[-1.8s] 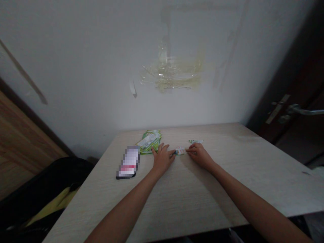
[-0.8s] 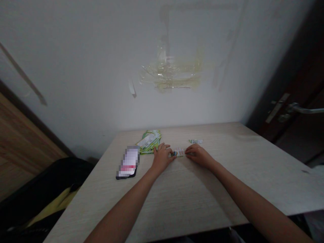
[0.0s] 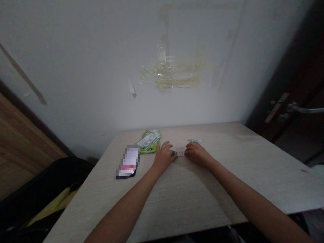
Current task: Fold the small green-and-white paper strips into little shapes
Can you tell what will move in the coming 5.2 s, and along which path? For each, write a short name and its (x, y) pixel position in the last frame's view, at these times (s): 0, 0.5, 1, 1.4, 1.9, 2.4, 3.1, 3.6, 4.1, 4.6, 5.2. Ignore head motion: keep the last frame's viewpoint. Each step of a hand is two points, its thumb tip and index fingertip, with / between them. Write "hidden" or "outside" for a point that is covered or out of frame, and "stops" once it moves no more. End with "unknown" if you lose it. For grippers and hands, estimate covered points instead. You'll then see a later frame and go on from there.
left hand: (176, 156)/(175, 156) (177, 156)/(175, 155) (177, 155)/(175, 156) (176, 154)/(175, 156) (177, 153)/(174, 153) (177, 154)/(179, 151) (181, 160)/(182, 156) (183, 160)/(182, 158) stops
right hand: (186, 155)/(184, 157) (186, 154)/(184, 156) (185, 154)/(184, 155) (186, 153)/(184, 153) stops

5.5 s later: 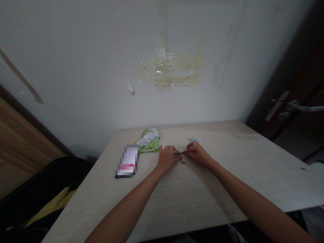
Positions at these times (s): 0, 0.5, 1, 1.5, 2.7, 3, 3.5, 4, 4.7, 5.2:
right hand: (186, 153)/(183, 153) (185, 151)/(182, 149) (185, 148)/(182, 146) (187, 148)/(184, 147) (183, 151)/(182, 149) (183, 153)/(182, 150) (184, 158)/(182, 150) (184, 163)/(182, 150) (184, 157)/(182, 151) (185, 162)/(182, 151)

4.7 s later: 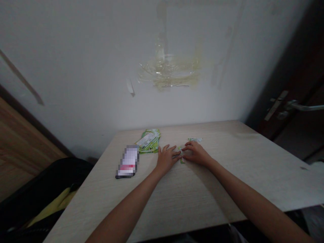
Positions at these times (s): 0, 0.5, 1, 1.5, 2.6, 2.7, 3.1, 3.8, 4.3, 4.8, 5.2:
right hand: (184, 157)/(182, 151) (185, 162)/(182, 151) (186, 157)/(185, 156) (185, 155)/(184, 154) (184, 150)/(181, 146) (184, 150)/(182, 147) (183, 152)/(182, 150) (184, 160)/(182, 150) (185, 163)/(182, 150) (186, 155)/(184, 155) (185, 155)/(184, 155)

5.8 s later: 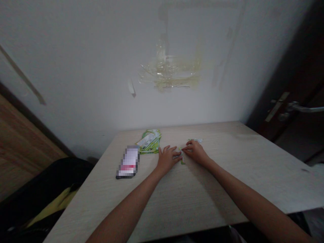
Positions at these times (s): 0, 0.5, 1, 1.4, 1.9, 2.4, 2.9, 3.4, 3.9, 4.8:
small green-and-white paper strip: (182, 155) (182, 155) (181, 155) (180, 155) (181, 154) (181, 153) (182, 148) (182, 150) (181, 152) (181, 153)

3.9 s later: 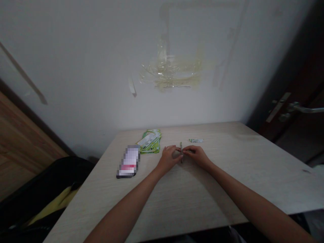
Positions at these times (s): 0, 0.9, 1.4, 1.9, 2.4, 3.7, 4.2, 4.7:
left hand: (182, 157)/(181, 151) (182, 156)/(181, 150) (181, 156)/(181, 151) (181, 155)/(182, 150) (180, 155)/(181, 149) (176, 153)/(178, 149) stops

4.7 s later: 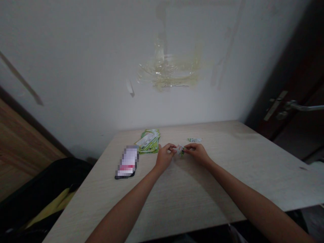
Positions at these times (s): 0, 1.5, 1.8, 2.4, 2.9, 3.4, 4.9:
left hand: (176, 152)/(177, 149) (176, 154)/(177, 153) (179, 155)/(177, 154) stops
right hand: (184, 150)/(182, 150) (183, 154)/(182, 153) (183, 155)/(182, 153) (183, 155)/(182, 153) (183, 154)/(183, 153) (185, 153)/(183, 153) (185, 155)/(187, 156)

